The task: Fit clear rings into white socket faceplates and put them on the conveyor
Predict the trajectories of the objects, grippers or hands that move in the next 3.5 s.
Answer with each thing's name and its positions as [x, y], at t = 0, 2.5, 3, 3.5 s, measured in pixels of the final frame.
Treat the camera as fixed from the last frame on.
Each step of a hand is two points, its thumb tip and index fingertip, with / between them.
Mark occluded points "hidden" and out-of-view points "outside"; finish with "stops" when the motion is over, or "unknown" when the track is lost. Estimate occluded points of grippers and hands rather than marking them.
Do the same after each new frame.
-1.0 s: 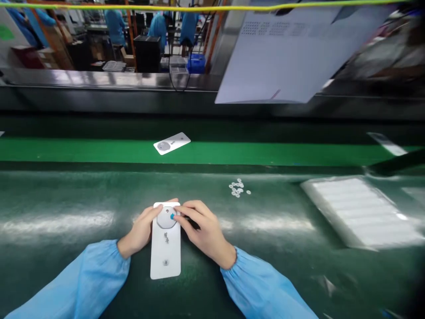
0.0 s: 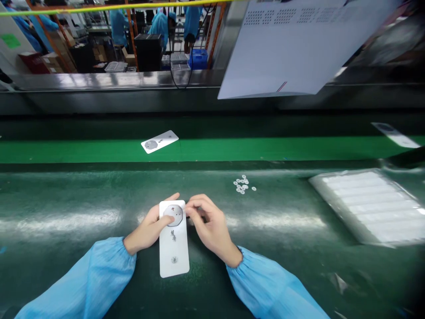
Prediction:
left hand: [176, 217]/[178, 195] [174, 213]/[172, 190] stops

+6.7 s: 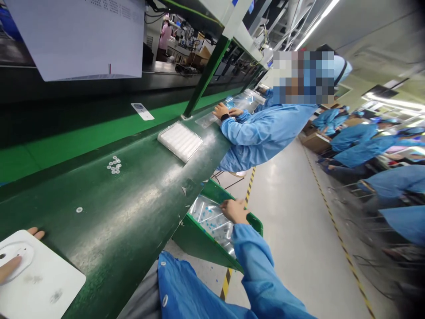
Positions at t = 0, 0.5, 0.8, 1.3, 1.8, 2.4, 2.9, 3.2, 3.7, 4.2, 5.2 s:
white faceplate: hidden [53, 266] [53, 266] [53, 266] [53, 266] [53, 266] [53, 266] [45, 280] [56, 278] [53, 286] [55, 288]
small clear ring: hidden hidden hidden hidden hidden hidden hidden [42, 276] [38, 253] [29, 260] [41, 261]

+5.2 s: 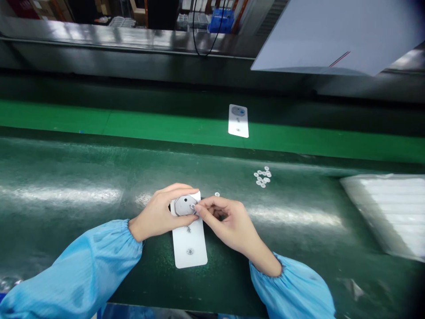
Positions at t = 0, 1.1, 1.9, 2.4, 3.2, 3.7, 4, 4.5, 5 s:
white faceplate: [189, 231] [184, 232] [142, 174] [126, 131] [92, 120] stops
white faceplate: [238, 121] [238, 121] [203, 113] [193, 113] [191, 230] [193, 230] stops
left hand: [197, 216]/[201, 193] [199, 209]/[188, 175] [141, 151]/[124, 139] [124, 121]/[84, 100] [203, 202]/[199, 196] [198, 200]/[199, 196] [193, 197]/[200, 193] [193, 202]/[198, 187] [195, 203]/[199, 187]
right hand: [195, 207]/[196, 215] [199, 204]/[201, 204] [196, 120]/[205, 118] [194, 107]/[203, 110] [216, 207]/[201, 198] [205, 205]/[197, 198] stops

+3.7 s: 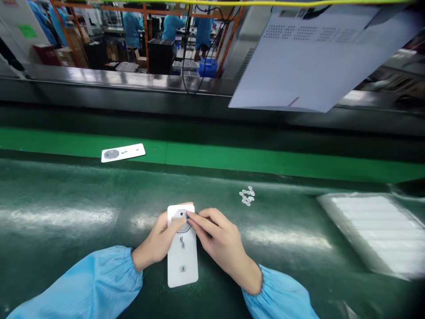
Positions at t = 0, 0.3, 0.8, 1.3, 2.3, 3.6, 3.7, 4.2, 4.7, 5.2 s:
small clear ring: [206, 211] [206, 211] [206, 211] [206, 211] [206, 211] [206, 211] [206, 211] [206, 211] [204, 226] [200, 247]
left hand: [188, 217]/[190, 214] [183, 214]/[191, 211] [184, 219]/[189, 206] [185, 220]/[190, 205] [184, 218]/[182, 227] [187, 219]/[193, 214] [187, 220]/[193, 215] [185, 221]/[194, 218] [184, 224]/[194, 218] [189, 226]/[193, 212]
right hand: [194, 221]/[187, 215] [193, 221]/[187, 219] [194, 219]/[187, 215] [193, 220]/[187, 217] [192, 225]/[184, 218] outside outside [213, 221]/[206, 213] outside [201, 254]/[202, 255]

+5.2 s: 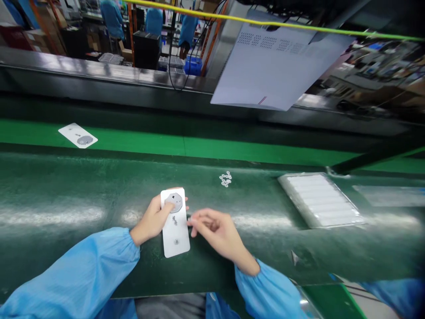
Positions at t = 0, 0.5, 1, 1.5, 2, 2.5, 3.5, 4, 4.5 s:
white faceplate: [175, 222] [177, 220] [178, 221] [176, 222] [176, 222] [176, 222] [176, 224] [175, 220] [164, 206]
small clear ring: [189, 220] [183, 202] [184, 204] [185, 203] [187, 204] [185, 205] [181, 205] hidden hidden
left hand: [179, 203]/[182, 194] [185, 205]/[188, 199] [186, 208]/[188, 204] [182, 207]/[188, 205] [185, 207]/[191, 205] [187, 207]/[191, 204] [183, 214]/[181, 193] [183, 201]/[173, 183] [158, 180]/[153, 172]
right hand: [190, 223]/[190, 226] [185, 201]/[183, 207] [185, 204]/[184, 209] [186, 204]/[185, 209] [187, 200]/[189, 213] [186, 204]/[187, 211] [180, 206]/[183, 212] [184, 198]/[191, 205] [168, 200]/[176, 212]

